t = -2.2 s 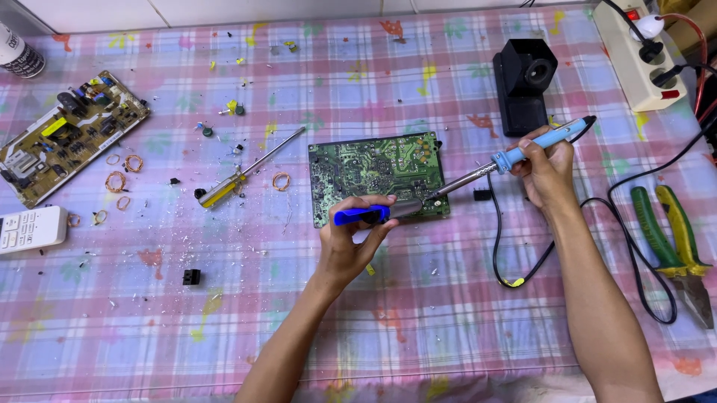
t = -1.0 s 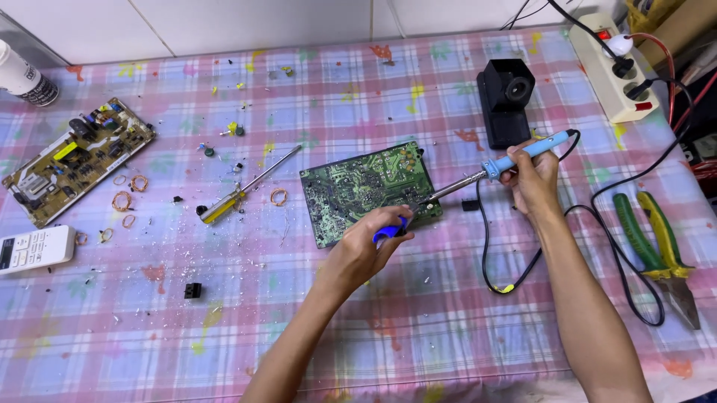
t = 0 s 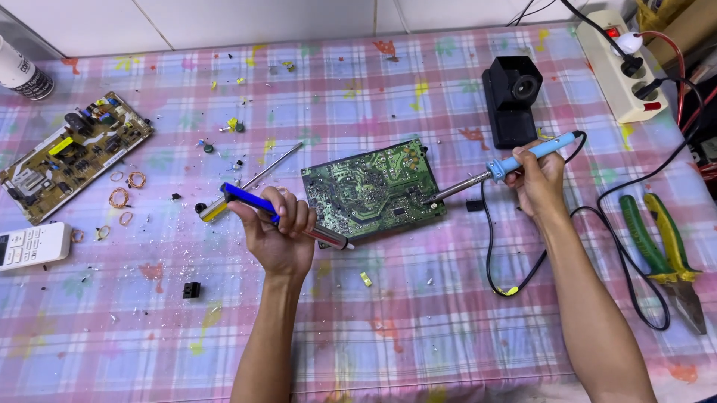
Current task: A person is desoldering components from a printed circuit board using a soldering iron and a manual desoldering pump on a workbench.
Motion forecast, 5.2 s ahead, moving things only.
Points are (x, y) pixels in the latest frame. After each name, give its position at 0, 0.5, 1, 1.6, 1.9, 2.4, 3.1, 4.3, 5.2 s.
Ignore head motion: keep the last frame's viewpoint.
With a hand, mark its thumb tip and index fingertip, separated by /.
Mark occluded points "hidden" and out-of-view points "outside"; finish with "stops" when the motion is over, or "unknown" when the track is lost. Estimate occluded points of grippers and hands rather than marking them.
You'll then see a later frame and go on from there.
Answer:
blue and grey desoldering pump: (287, 216) (290, 222) (286, 209) (318, 205) (311, 205) (354, 205) (365, 208) (370, 212) (387, 229)
left hand: (227, 207)/(279, 214) (233, 208)/(280, 204) (296, 200)/(267, 186) (326, 194)/(310, 188) (323, 195)/(305, 188) (367, 209)/(347, 191) (372, 212)/(359, 201) (379, 216)/(365, 206) (405, 237)/(389, 225)

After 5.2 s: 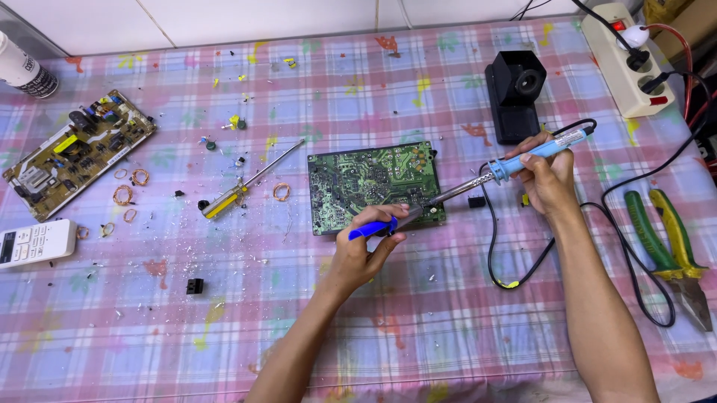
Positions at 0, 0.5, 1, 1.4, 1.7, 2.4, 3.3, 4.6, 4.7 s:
blue and grey desoldering pump: (389, 225) (396, 236) (424, 232) (411, 198) (329, 210) (300, 237) (348, 208) (350, 216) (370, 219)
left hand: (407, 233)/(391, 221) (420, 242)/(408, 230) (432, 241)/(434, 224) (428, 212)/(423, 185) (357, 207)/(334, 188) (272, 252)/(324, 252) (362, 216)/(335, 193) (370, 222)/(341, 213) (387, 225)/(359, 220)

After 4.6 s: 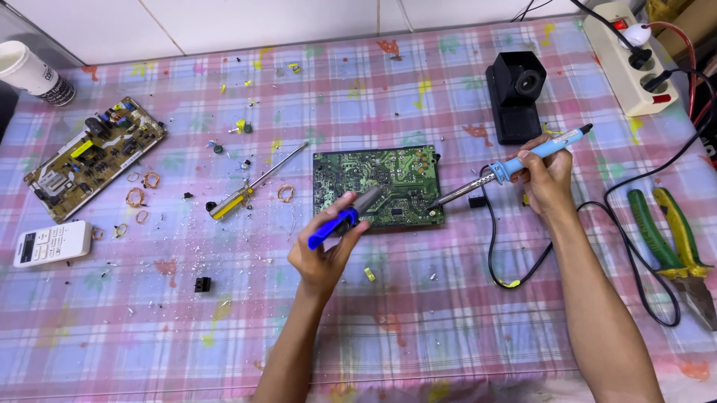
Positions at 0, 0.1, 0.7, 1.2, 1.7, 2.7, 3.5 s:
blue and grey desoldering pump: (348, 216) (369, 219) (391, 225) (392, 224) (391, 222) (319, 195) (320, 206)
left hand: (369, 222)/(340, 213) (385, 225)/(358, 220) (407, 231)/(382, 222) (407, 229)/(384, 221) (405, 229)/(380, 216) (328, 192)/(308, 170) (329, 201)/(312, 173)

